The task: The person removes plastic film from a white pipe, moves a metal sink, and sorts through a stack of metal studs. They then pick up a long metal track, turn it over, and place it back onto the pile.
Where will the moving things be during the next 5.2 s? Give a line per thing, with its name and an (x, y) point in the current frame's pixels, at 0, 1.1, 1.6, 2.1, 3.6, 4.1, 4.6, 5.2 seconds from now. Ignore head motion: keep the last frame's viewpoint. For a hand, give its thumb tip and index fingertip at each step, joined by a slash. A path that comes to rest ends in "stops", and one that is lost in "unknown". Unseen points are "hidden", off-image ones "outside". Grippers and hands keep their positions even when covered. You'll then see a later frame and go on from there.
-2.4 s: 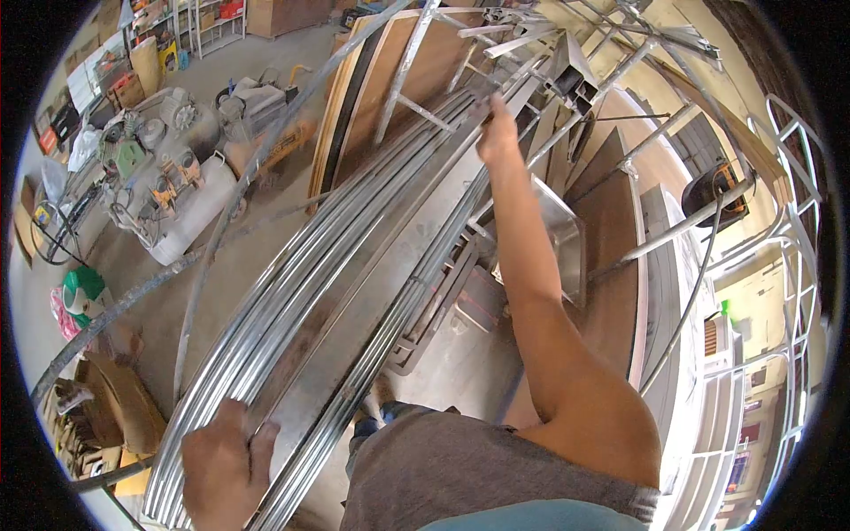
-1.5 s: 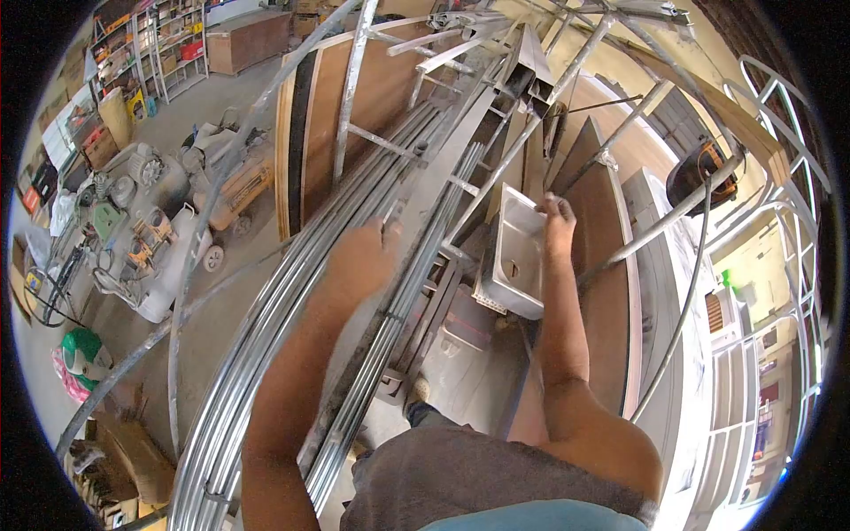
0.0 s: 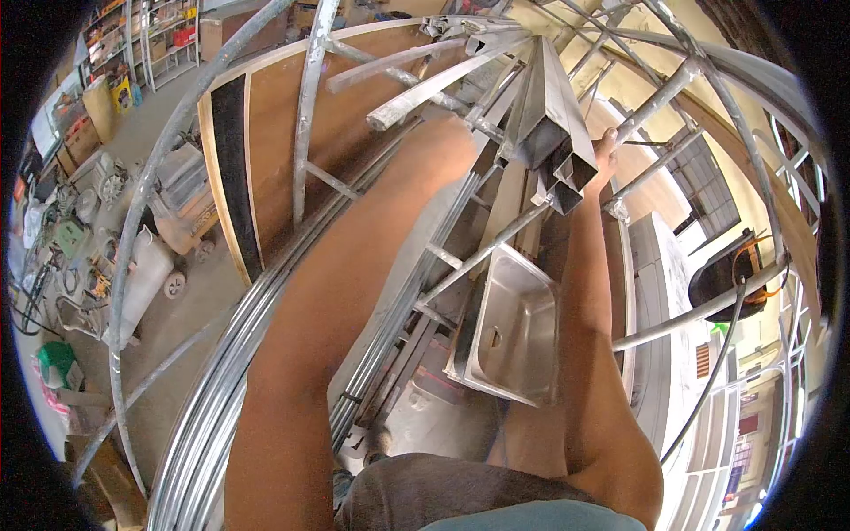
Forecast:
large rectangular metal tube: (538, 106) (538, 106) (538, 106) (538, 106) (538, 106) (553, 123) (560, 101) (525, 78)
left hand: (454, 148)/(449, 146) (496, 138)/(492, 129) (512, 116)/(507, 113) (471, 125)/(471, 113) (462, 113)/(432, 83) (568, 109)/(540, 94) (572, 129)/(549, 96) (522, 97)/(504, 80)

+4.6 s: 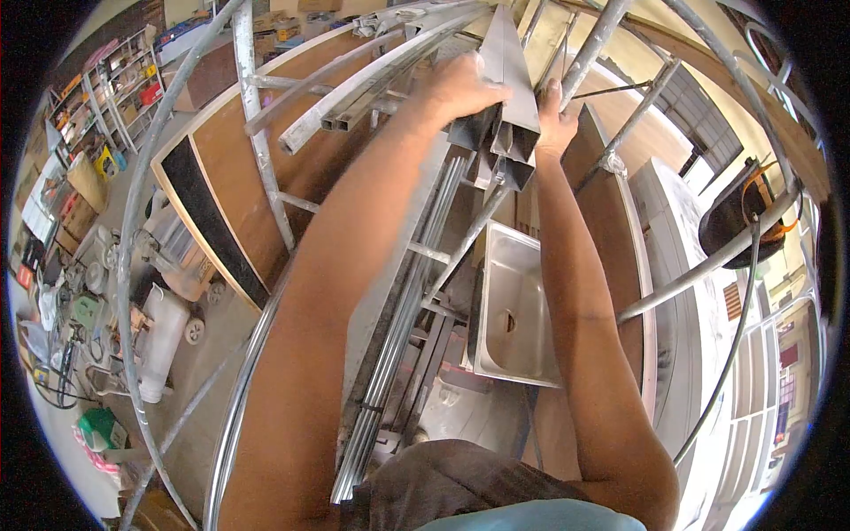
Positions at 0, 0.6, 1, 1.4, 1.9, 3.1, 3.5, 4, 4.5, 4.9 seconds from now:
large rectangular metal tube: (489, 66) (444, 53) (452, 57) (458, 54) (424, 105) (384, 137) (367, 168) stops
left hand: (505, 93)/(474, 65) (446, 75)/(427, 62) (443, 83)/(416, 70) (446, 83)/(417, 71) (412, 111)/(397, 112) (349, 171)/(362, 139) (307, 235)/(313, 237) (341, 334)/(318, 329) (372, 207)/(373, 192) (369, 213)/(373, 203)

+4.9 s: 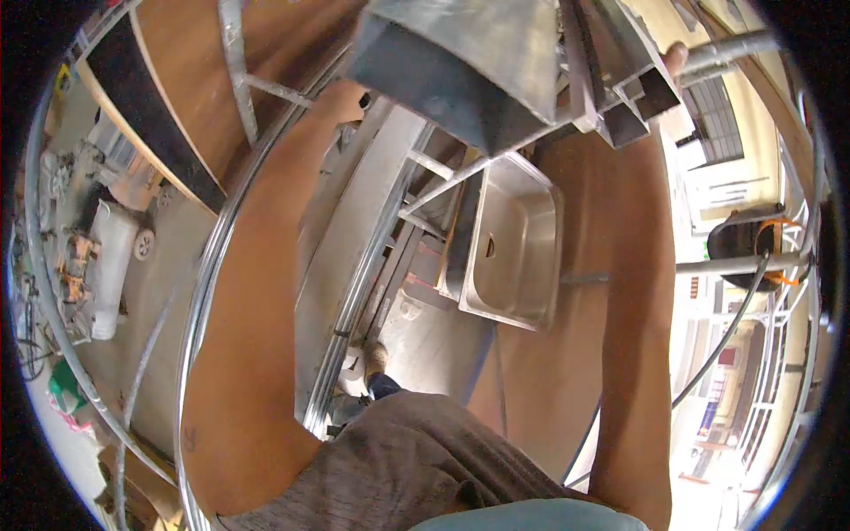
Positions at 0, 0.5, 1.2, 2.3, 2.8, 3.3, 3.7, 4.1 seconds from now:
shiny round steel pipe: (364, 101) (307, 98) (251, 232) (290, 509) outside outside outside outside
left hand: (363, 107)/(369, 95) (280, 75)/(242, 63) (221, 362)/(219, 350) (346, 519)/(309, 526) unknown
right hand: (659, 39)/(626, 41) (656, 37)/(620, 37) (667, 42)/(640, 42) (598, 17)/(610, 4) unknown

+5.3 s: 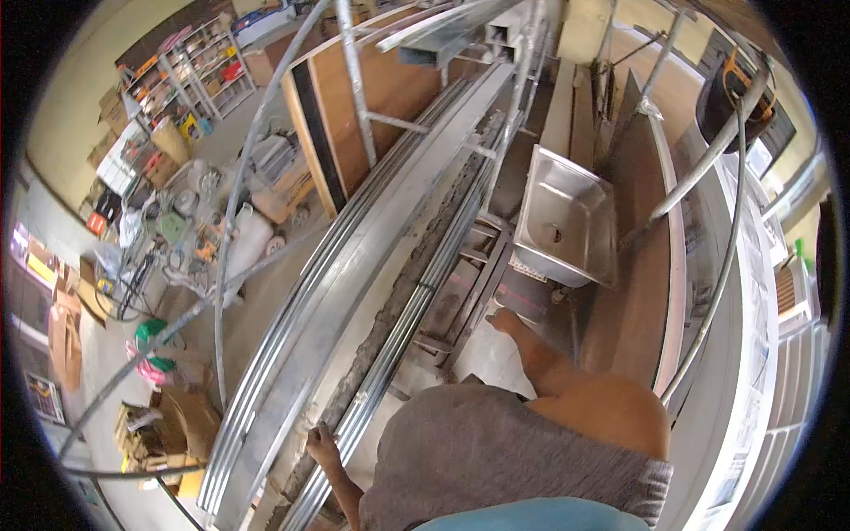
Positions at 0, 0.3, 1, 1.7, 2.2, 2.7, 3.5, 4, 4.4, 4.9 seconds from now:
long pinkish flat metal bar: hidden hidden hidden hidden hidden (503, 54) (495, 60) (484, 71) (478, 72) (477, 70)
left hand: (322, 424)/(327, 432) (317, 335)/(318, 339) (319, 314)/(313, 310) (326, 276)/(317, 277) (498, 107)/(491, 93) (514, 60)/(505, 61) (498, 73)/(486, 74) (464, 102)/(471, 112) (464, 100)/(474, 110) (469, 93)/(475, 111)
right hand: (484, 321)/(495, 319) (487, 311)/(497, 316) (530, 280)/(539, 285) (513, 220)/(520, 222) (546, 252)/(554, 250) (554, 275)/(562, 278) (543, 270)/(550, 275) (530, 252)/(536, 254) (537, 270)/(544, 273) (537, 266)/(545, 272)

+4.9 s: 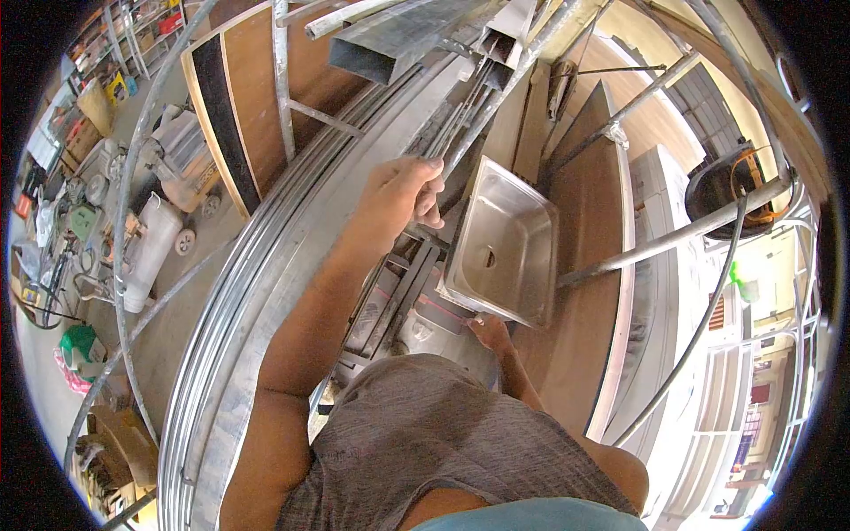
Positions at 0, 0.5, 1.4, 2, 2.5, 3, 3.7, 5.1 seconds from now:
long pinkish flat metal bar: (454, 117) (472, 98) (491, 49) (477, 63) (463, 61) (466, 74) (471, 64) (262, 249)
left hand: (432, 157)/(435, 189) (475, 124)/(464, 144) (483, 70)/(470, 70) (459, 101)/(440, 86) (466, 81)/(440, 79) (478, 84)/(459, 65) (457, 50)/(468, 84) outside
right hand: (469, 321)/(477, 324) (471, 327)/(476, 328) (472, 331)/(477, 331) (464, 329)/(469, 326) (470, 343)/(477, 342) (472, 340)/(479, 341) (467, 261)/(468, 260) (560, 28)/(571, 38)

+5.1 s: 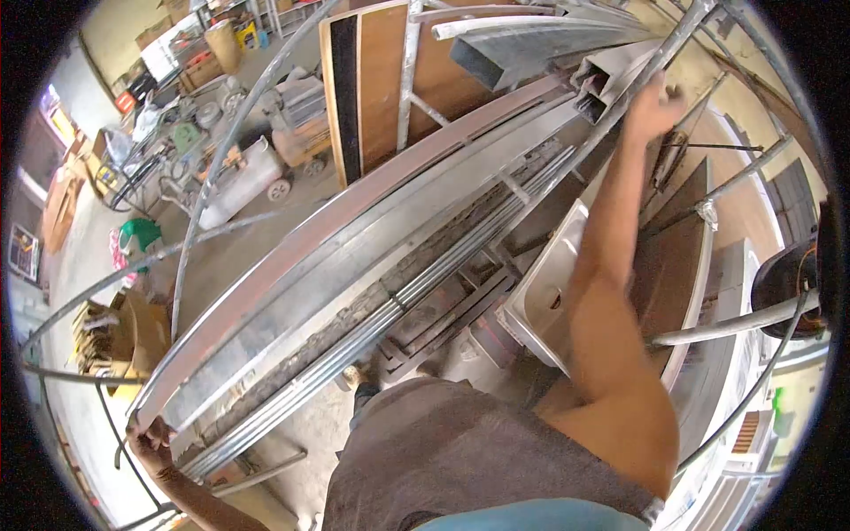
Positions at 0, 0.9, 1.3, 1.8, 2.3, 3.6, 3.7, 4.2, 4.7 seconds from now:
long pinkish flat metal bar: (348, 202) (158, 405) (182, 430) (152, 431) (97, 385) (99, 403) (104, 404) (121, 419) (108, 429)
left hand: (128, 420)/(146, 428) (110, 459)/(112, 450) (143, 469)/(142, 463) (125, 461)/(125, 455) (81, 410)/(83, 407) (98, 398)/(100, 394) (101, 398)/(105, 393) (118, 417)/(115, 406) (123, 420)/(122, 407)
right hand: (651, 72)/(664, 86) (201, 338)/(193, 329) (425, 183)/(419, 175) (338, 227)/(309, 211) (157, 251)/(161, 227) (73, 396)/(68, 378) (75, 376)/(70, 359) (102, 436)/(109, 429) (246, 217)/(255, 209)

